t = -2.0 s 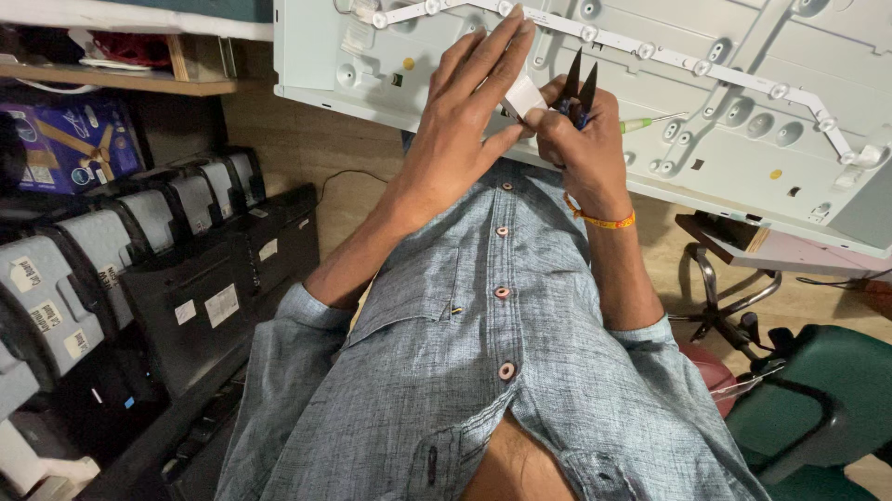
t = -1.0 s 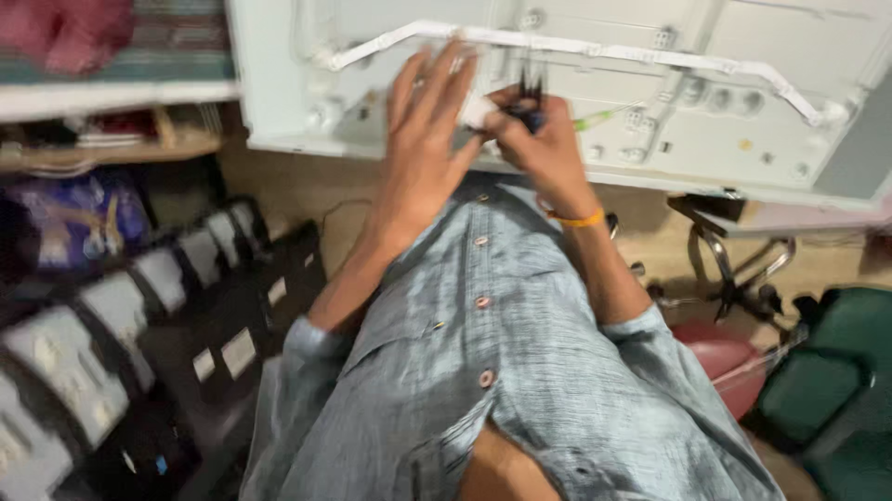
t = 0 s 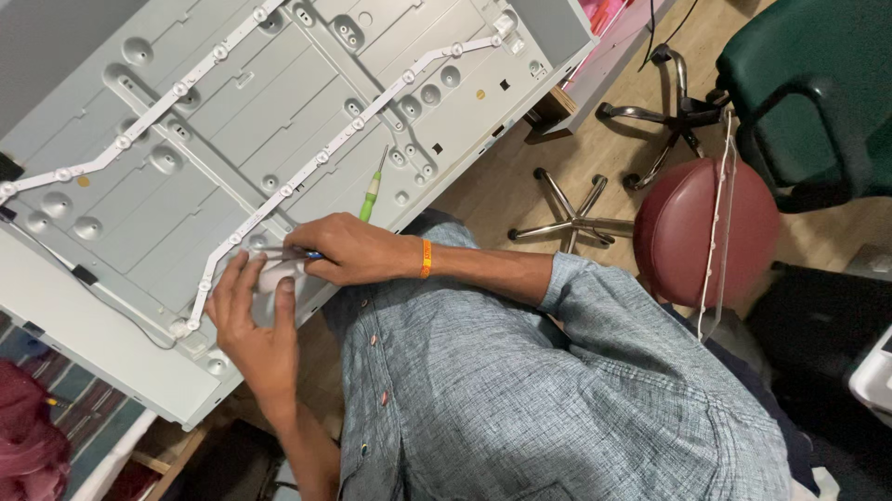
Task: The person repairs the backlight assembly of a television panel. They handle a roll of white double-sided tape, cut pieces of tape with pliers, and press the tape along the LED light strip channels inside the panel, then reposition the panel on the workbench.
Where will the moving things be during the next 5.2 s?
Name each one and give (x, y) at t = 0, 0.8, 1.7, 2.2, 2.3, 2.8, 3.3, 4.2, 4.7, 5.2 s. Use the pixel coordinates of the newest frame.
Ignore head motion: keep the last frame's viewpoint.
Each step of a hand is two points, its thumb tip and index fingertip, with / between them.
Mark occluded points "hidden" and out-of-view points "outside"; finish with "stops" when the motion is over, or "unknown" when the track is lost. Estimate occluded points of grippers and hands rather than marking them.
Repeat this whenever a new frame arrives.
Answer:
roll of white double-sided tape: (276, 273) (267, 259) (279, 238) (291, 227) (300, 219) (298, 225) (310, 224) (310, 249) (305, 244) (311, 239)
black and blue snips: (300, 255) (293, 251) (315, 243) (342, 198) (340, 172) (335, 185) (339, 181) (350, 207) (357, 215) (362, 214)
left hand: (287, 283)/(262, 260) (287, 284)/(265, 275) (301, 270)/(283, 262) (310, 241)/(292, 244) (298, 241)/(293, 244) (292, 248)/(292, 249) (299, 261)/(301, 245) (318, 250)/(292, 270) (314, 273)/(295, 272) (312, 274)/(304, 262)
right hand: (312, 267)/(292, 251) (306, 272)/(290, 249) (324, 258)/(294, 238) (338, 208)/(302, 205) (338, 197)/(298, 188) (312, 217)/(293, 193) (328, 210)/(317, 189) (334, 247)/(325, 219) (341, 254)/(324, 230) (347, 252)/(335, 231)

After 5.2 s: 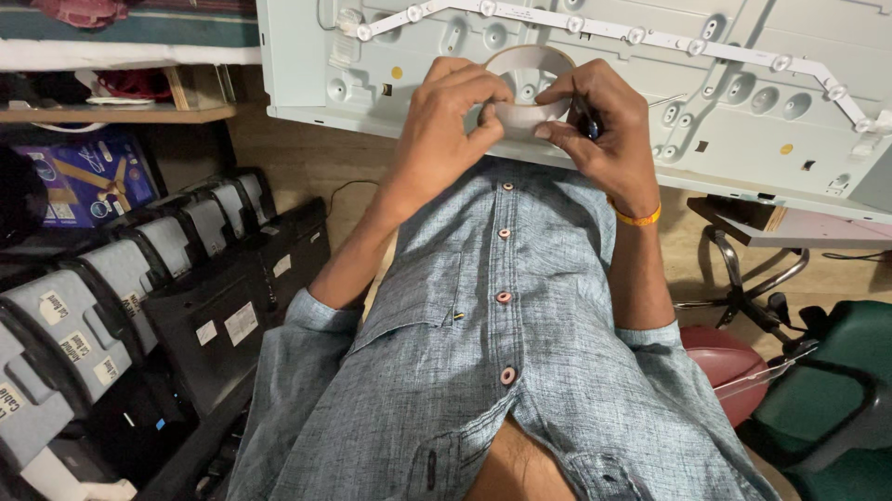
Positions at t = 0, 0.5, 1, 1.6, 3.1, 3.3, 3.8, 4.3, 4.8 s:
roll of white double-sided tape: (528, 86) (523, 97) (525, 109) (524, 105) (508, 116) (516, 121) (498, 114) (492, 118) (500, 121)
black and blue snips: (590, 120) (585, 120) (592, 128) (590, 124) (549, 119) (547, 114) stops
left hand: (493, 114)/(502, 98) (503, 128)/(494, 112) (509, 136)/(496, 115) (509, 134)/(492, 112) (501, 81)/(488, 89) (512, 89)/(495, 93) (493, 71)/(490, 78) (480, 72)/(468, 85) (497, 80)/(483, 93)
right hand: (534, 132)/(552, 104) (530, 137)/(547, 107) (538, 150)/(554, 121) (537, 149)/(551, 121) (513, 130)/(512, 119) (513, 125)/(511, 119) (520, 122)/(510, 116) (514, 135)/(509, 138) (516, 134)/(514, 137)

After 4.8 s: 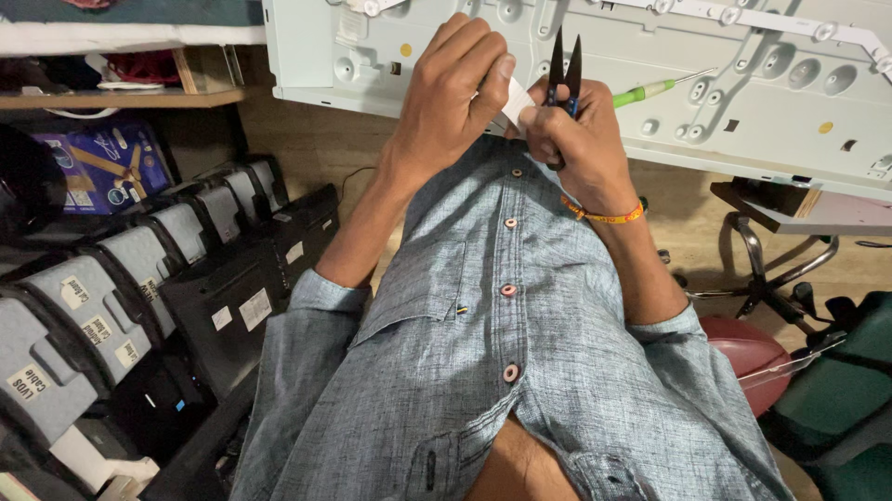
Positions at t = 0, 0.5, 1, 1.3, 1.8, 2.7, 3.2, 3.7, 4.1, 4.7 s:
roll of white double-sided tape: (514, 100) (490, 93) (500, 104) (510, 114) (501, 97) (504, 74) (512, 60) (509, 52) (501, 52) (520, 38)
black and blue snips: (563, 88) (560, 94) (555, 98) (553, 99) (553, 92) (570, 93) (579, 77) (584, 70) (579, 73) (593, 70)
left hand: (512, 55)/(497, 70) (457, 26)/(465, 68) (490, 45)/(488, 69) (513, 66)/(499, 76) (494, 52)/(499, 55) (496, 66)/(490, 37) (513, 106)/(509, 67) outside outside (497, 69)/(498, 62)
right hand: (531, 114)/(528, 118) (523, 119)/(526, 118) (522, 124)/(521, 131) (519, 124)/(531, 136) (517, 115)/(523, 126) (529, 105)/(528, 111) (538, 82)/(539, 84) (545, 84)/(551, 78) (540, 85)/(541, 88) (553, 73)/(556, 83)

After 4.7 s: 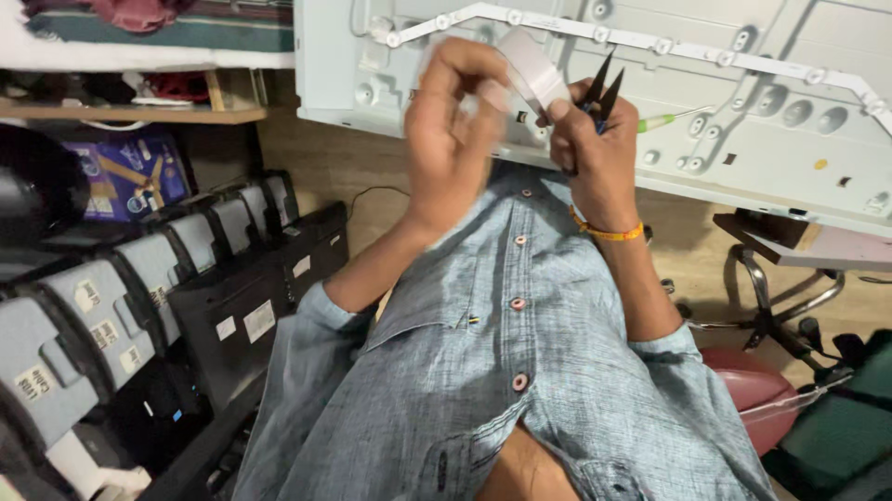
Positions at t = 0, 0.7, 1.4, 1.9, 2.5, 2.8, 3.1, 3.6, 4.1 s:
roll of white double-sided tape: (530, 71) (504, 27) (559, 73) (547, 80) (552, 79) (553, 81) (558, 76) (555, 66) (559, 64)
black and blue snips: (598, 103) (628, 93) (606, 88) (598, 89) (605, 102) (606, 103) (609, 117) (597, 130) (604, 113)
left hand: (508, 99)/(509, 93) (507, 70)/(510, 78) (541, 108)/(557, 82) (534, 130)/(515, 125) (533, 126)/(513, 129) (532, 129)/(512, 132) (535, 120)/(527, 116) (537, 119)/(535, 109) (537, 118)/(524, 118)
right hand: (560, 104)/(563, 114) (594, 74)/(574, 64) (586, 82)/(568, 37) (565, 103)/(563, 29) (539, 136)/(587, 29) (534, 137)/(592, 31) (533, 130)/(594, 37) (535, 133)/(629, 32) (537, 125)/(605, 23)

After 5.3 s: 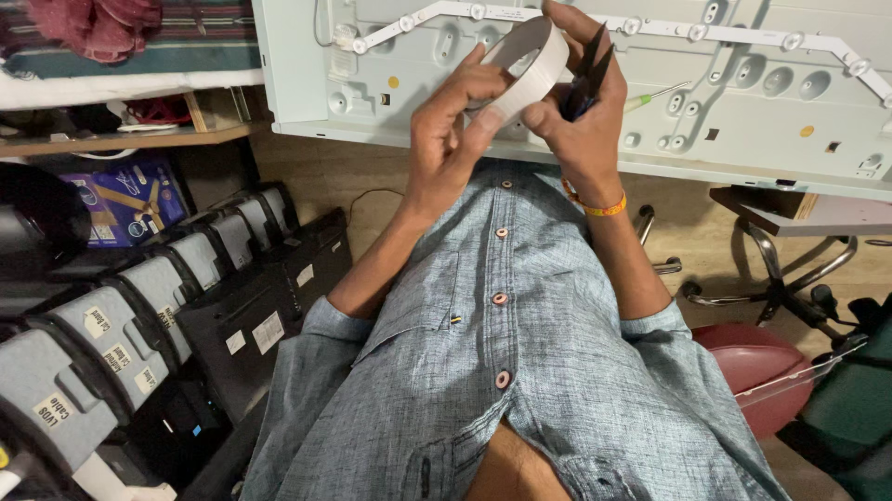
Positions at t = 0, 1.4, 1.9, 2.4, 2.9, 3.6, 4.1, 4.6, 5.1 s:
roll of white double-sided tape: (521, 68) (508, 67) (505, 64) (503, 65) (504, 67) (519, 68) stops
black and blue snips: (585, 84) (561, 115) (544, 122) (556, 114) (545, 136) (565, 104) (569, 108) (566, 120) (557, 121)
left hand: (501, 109)/(512, 103) (507, 97)/(484, 118) (497, 101)/(493, 96) (491, 107)/(497, 81) (500, 110)/(488, 112) (499, 109)/(492, 110) (508, 110)/(488, 112) (508, 104)/(494, 110) (512, 104)/(519, 103)
right hand: (526, 110)/(555, 19) (492, 126)/(530, 32) (493, 120)/(514, 51) (497, 118)/(536, 30) (498, 118)/(530, 50) (493, 122)/(544, 18) (500, 122)/(561, 11) (509, 127)/(565, 18) (505, 119)/(549, 27)

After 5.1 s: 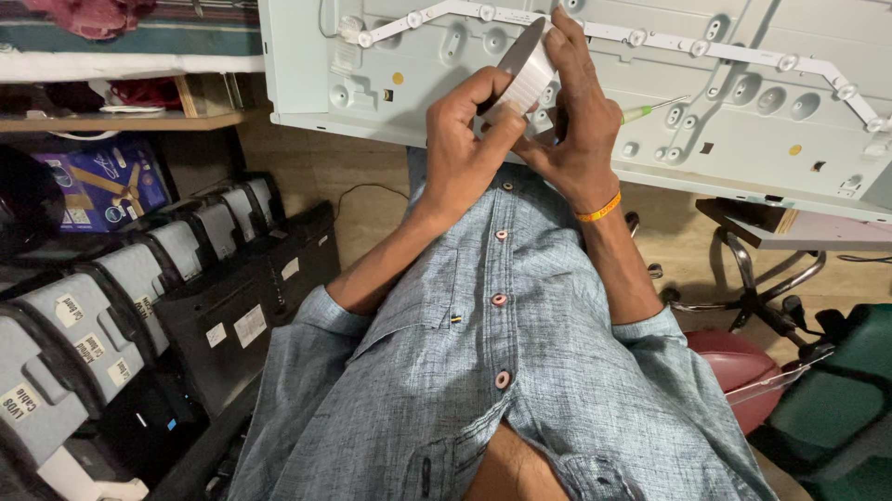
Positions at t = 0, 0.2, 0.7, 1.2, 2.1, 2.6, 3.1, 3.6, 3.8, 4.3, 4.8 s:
roll of white double-sided tape: (524, 68) (523, 68) (527, 62) (521, 72) (517, 94) (517, 100) (515, 96) (524, 106) stops
black and blue snips: (559, 127) (556, 125) (551, 129) (562, 123) (576, 123) (581, 91) (580, 86) (580, 110) (575, 122) (577, 110) (575, 115)
left hand: (518, 107)/(524, 107) (512, 105)/(516, 108) (508, 109)/(502, 118) (508, 106)/(504, 113) (506, 117)/(482, 128) (508, 115)/(512, 110) (512, 117)/(515, 112) (512, 135)/(493, 128) (510, 131)/(503, 121) (500, 127)/(496, 119) (499, 129)/(493, 120)
right hand: (507, 121)/(558, 34) (510, 122)/(551, 40) (508, 108)/(539, 72) (513, 123)/(561, 44) (509, 135)/(554, 50) (551, 95)/(535, 53) (554, 92)/(531, 45) (541, 125)/(549, 79) (516, 138)/(536, 89) (529, 120)/(543, 65) (519, 134)/(544, 78)

